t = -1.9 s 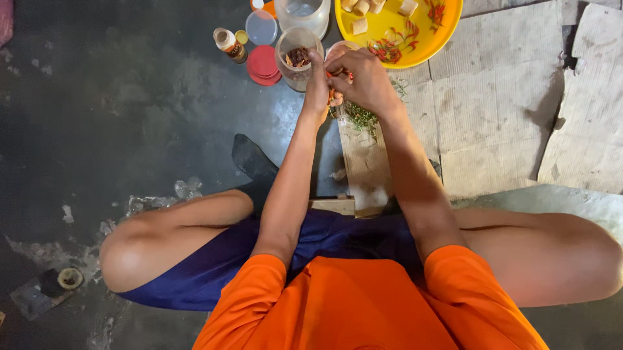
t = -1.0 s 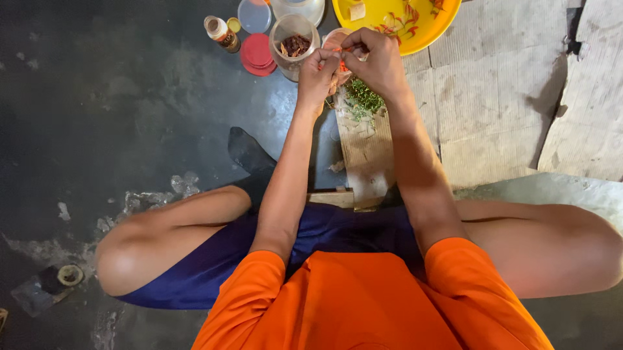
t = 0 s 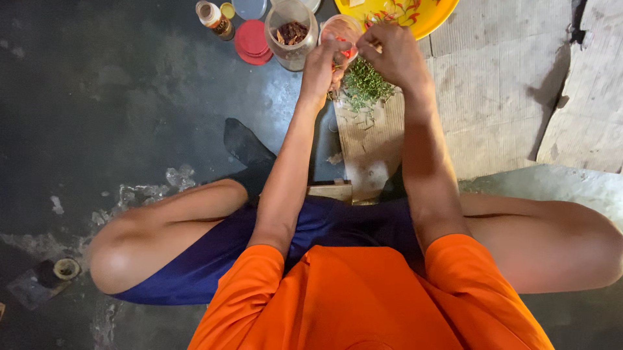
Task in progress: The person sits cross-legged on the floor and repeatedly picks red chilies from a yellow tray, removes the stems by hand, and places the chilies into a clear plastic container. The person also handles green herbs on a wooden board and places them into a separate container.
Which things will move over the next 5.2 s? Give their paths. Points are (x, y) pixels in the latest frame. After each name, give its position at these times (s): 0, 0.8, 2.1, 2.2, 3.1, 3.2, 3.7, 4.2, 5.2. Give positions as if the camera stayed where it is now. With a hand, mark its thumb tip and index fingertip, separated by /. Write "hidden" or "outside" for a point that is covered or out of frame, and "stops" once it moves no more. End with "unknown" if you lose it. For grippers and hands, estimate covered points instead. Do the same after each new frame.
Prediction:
handful of red chilies: (335, 76) (334, 79) (335, 83) (333, 86) (329, 61) (336, 74) (331, 76) (333, 83) (334, 91)
left hand: (330, 36)/(351, 47) (316, 36)/(345, 34) (342, 50)/(343, 59) (341, 49)/(342, 59) (343, 51)/(345, 53) (344, 49)/(347, 51) (312, 34)/(348, 33) (313, 40)/(330, 20) (349, 57)/(347, 62)
right hand: (361, 47)/(362, 42) (341, 68)/(343, 61) (351, 46)/(350, 33) (350, 46)/(349, 35) (354, 40)/(351, 31) (352, 46)/(346, 39) (360, 57)/(363, 52) (342, 65)/(335, 56) (355, 48)/(353, 41)

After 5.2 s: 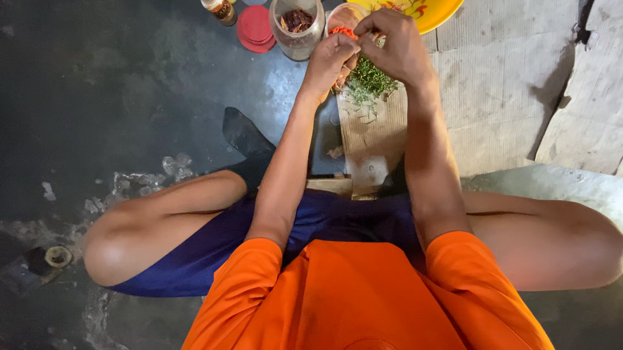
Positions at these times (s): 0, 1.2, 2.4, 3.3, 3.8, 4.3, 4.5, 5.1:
handful of red chilies: (339, 82) (331, 84) (330, 79) (316, 70) stops
left hand: (356, 47)/(353, 52) (344, 43)/(347, 50) (313, 26)/(343, 25) (281, 18)/(337, 29) (280, 18)/(332, 31) (290, 23)/(327, 28) (286, 18)/(331, 28) (283, 20)/(329, 34)
right hand: (363, 37)/(361, 30) (362, 29)/(355, 20) (344, 66)/(334, 59) (330, 1)/outside (313, 54)/(315, 48) (313, 57)/(323, 51) (316, 51)/(319, 48) (316, 44)/(324, 41)

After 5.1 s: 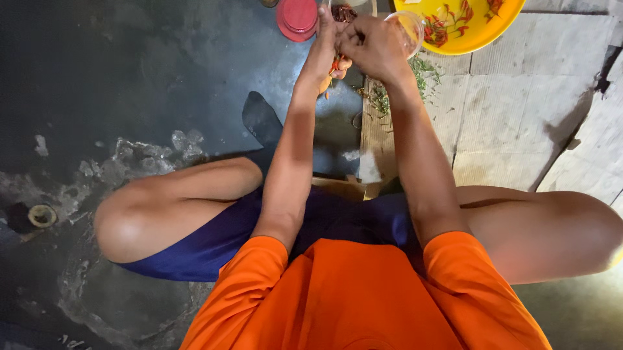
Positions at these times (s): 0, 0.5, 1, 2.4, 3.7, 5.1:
handful of red chilies: (334, 71) (336, 68) (304, 54) (288, 49) hidden (362, 55)
left hand: (317, 12)/(355, 36) (319, 16)/(353, 40) (292, 17)/(307, 30) (278, 26)/(280, 35) (368, 36)/(366, 36) (358, 11)/(380, 15)
right hand: (343, 42)/(351, 41) (367, 7)/(375, 7) (353, 14)/(353, 7) (312, 77)/(308, 76) (387, 37)/(390, 23) (377, 46)/(385, 39)

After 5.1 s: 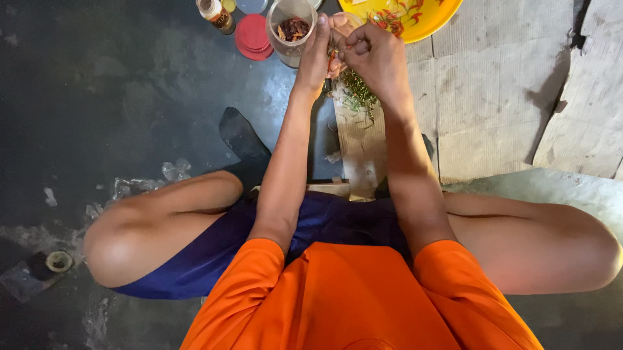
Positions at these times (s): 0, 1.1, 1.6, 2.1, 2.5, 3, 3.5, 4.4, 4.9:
left hand: (318, 20)/(344, 17) (345, 40)/(349, 44) (346, 42)/(349, 46) (330, 35)/(334, 33) (336, 40)/(336, 38) (340, 32)/(350, 47) (311, 15)/(335, 21) (328, 23)/(342, 29) (352, 46)/(353, 46)
right hand: (345, 50)/(351, 42) (354, 40)/(357, 30) (357, 41)/(360, 35) (357, 48)/(358, 44) (366, 33)/(362, 22) (367, 45)/(373, 43) (362, 50)/(362, 42) (362, 38)/(362, 24) (363, 43)/(359, 17)

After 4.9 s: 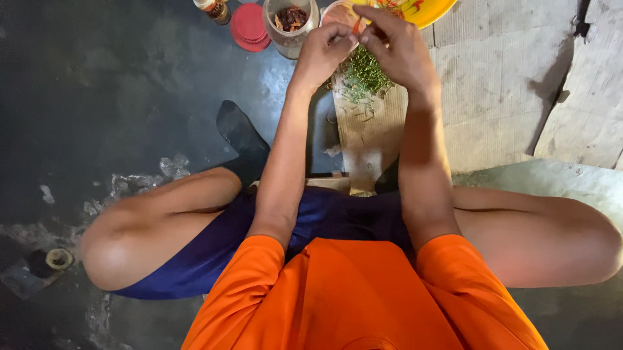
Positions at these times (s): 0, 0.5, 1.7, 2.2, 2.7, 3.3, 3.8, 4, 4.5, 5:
handful of red chilies: hidden hidden (328, 53) (334, 63) (334, 65) (337, 72) (333, 80) (334, 80) (337, 75) hidden
left hand: (353, 40)/(354, 40) (348, 49)/(343, 54) (312, 10)/(342, 16) (323, 17)/(347, 29) (325, 18)/(348, 27) (351, 36)/(352, 40) (351, 36)/(352, 41) (350, 33)/(351, 39) (349, 33)/(348, 41) (345, 36)/(348, 42)
right hand: (364, 37)/(360, 10) (356, 45)/(359, 37) (359, 49)/(360, 38) (340, 52)/(335, 39) (338, 53)/(333, 38) (367, 27)/(364, 18) (360, 30)/(363, 25) (359, 29)/(360, 23) (359, 29)/(361, 25) (356, 35)/(358, 30)

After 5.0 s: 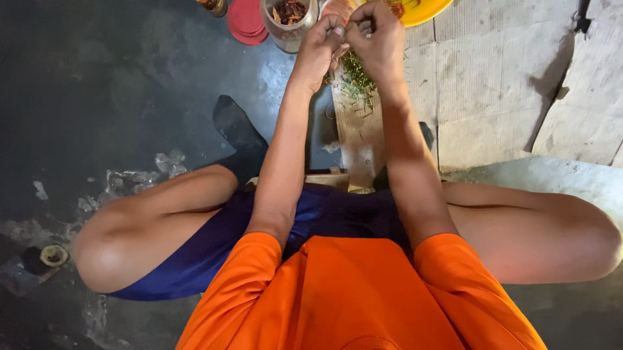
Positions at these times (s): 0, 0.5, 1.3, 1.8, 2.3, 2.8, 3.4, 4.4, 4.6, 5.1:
handful of red chilies: hidden hidden (327, 56) (334, 73) hidden hidden hidden (330, 57) (331, 54) (331, 50)
left hand: (343, 27)/(346, 33) (340, 25)/(344, 29) (314, 7)/(348, 19) (327, 12)/(353, 13) (346, 22)/(351, 31) (347, 26)/(351, 27) (337, 24)/(342, 35) (314, 12)/(347, 20) (312, 10)/(338, 19) (318, 14)/(333, 18)
right hand: (354, 26)/(357, 20) (358, 22)/(359, 13) (380, 46)/(373, 37) (346, 46)/(346, 33) (357, 29)/(359, 21) (356, 32)/(358, 23) (360, 30)/(359, 22) (343, 53)/(343, 38) (339, 66)/(335, 41) (337, 56)/(332, 41)

